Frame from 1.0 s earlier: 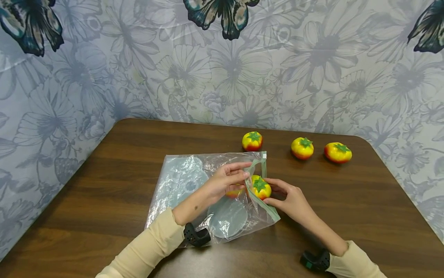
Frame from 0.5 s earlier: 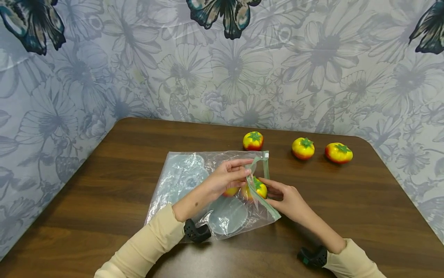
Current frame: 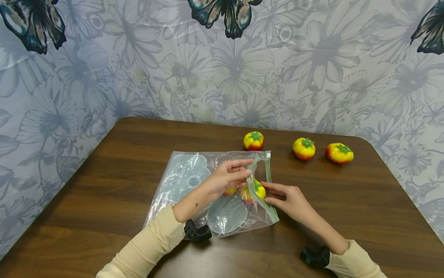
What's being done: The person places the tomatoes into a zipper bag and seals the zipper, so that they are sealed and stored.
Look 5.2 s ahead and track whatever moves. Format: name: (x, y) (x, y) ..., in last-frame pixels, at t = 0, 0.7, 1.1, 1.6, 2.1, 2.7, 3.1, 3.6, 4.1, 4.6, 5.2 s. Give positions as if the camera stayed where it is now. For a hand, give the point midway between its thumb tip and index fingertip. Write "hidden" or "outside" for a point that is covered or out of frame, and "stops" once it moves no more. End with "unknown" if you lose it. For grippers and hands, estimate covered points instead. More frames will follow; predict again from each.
yellow-red tomato: (253, 192) (248, 197) stops
right hand: (263, 194) (262, 197) (262, 201) (269, 192) (287, 174) (308, 154) (314, 146) (311, 143) (310, 145) (309, 145) (310, 150)

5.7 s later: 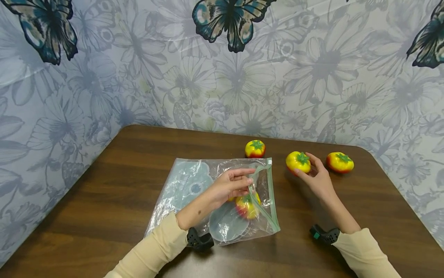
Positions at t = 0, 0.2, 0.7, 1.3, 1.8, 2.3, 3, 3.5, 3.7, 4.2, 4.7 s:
yellow-red tomato: (248, 205) (248, 205) (248, 205) (248, 205) (248, 205) (248, 205) (248, 205) (248, 205) (248, 205) (248, 205) (242, 215)
yellow-red tomato: (298, 163) (296, 166) (290, 170) (281, 182) (276, 189) (270, 195) (268, 197) (269, 198) (269, 200) (268, 200) (266, 202)
right hand: (303, 160) (301, 164) (294, 168) (285, 180) (279, 187) (272, 194) (269, 196) (273, 196) (277, 198) (276, 200) (273, 201)

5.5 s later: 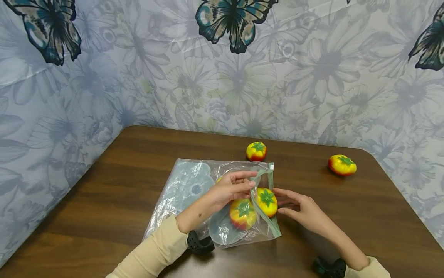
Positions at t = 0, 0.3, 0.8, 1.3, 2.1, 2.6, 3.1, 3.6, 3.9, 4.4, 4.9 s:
yellow-red tomato: (243, 214) (242, 214) (241, 215) (238, 215) (234, 216) (231, 217) stops
yellow-red tomato: (265, 202) (265, 202) (261, 202) (259, 201) (255, 202) (252, 203) stops
right hand: (275, 201) (275, 202) (272, 203) (270, 203) (265, 205) (263, 205) (262, 205) (265, 203) (280, 191) (321, 169) (355, 156)

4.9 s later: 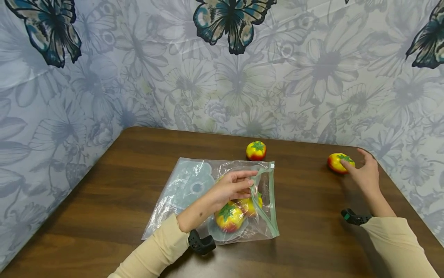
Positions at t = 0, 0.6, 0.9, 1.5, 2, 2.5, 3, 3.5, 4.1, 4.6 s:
yellow-red tomato: (341, 163) (340, 163) (340, 164) (334, 165) (323, 166) (308, 166) (293, 173) (286, 186) (279, 193) (276, 196)
right hand: (353, 155) (348, 161) (346, 162) (339, 164) (328, 164) (312, 164) (296, 172) (288, 184) (280, 192) (279, 195)

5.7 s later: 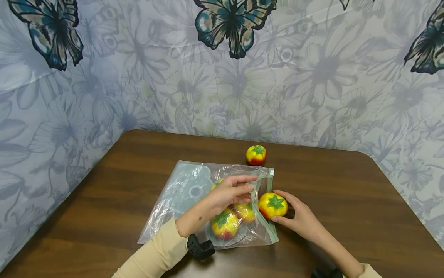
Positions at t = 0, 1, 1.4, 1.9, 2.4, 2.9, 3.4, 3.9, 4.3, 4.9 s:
yellow-red tomato: (225, 224) (225, 224) (222, 220) (219, 221) (218, 220) (215, 220) (211, 220) stops
yellow-red tomato: (246, 209) (246, 209) (242, 207) (240, 205) (238, 204) (233, 202) (222, 197) hidden hidden hidden
yellow-red tomato: (273, 205) (273, 208) (271, 207) (267, 204) (267, 206) (260, 203) (248, 204) (247, 204) stops
yellow-red tomato: (219, 188) (219, 188) (217, 187) (215, 186) (214, 185) (210, 184) (204, 178) stops
right hand: (273, 206) (279, 210) (277, 210) (272, 207) (275, 206) (268, 204) (258, 203) (258, 204) (278, 178) (272, 146)

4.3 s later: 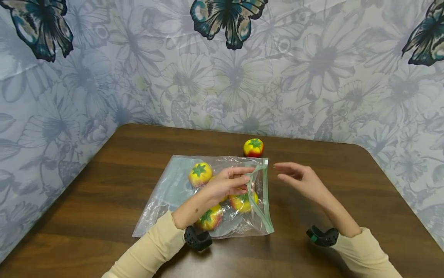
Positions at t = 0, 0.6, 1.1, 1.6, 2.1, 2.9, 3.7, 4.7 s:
yellow-red tomato: (253, 148) (253, 148) (253, 149) (253, 149) (259, 148) (280, 167) (280, 187) (272, 202)
right hand: (276, 172) (269, 140) (258, 144) (255, 145) (261, 146) (284, 165) (284, 186) (276, 200)

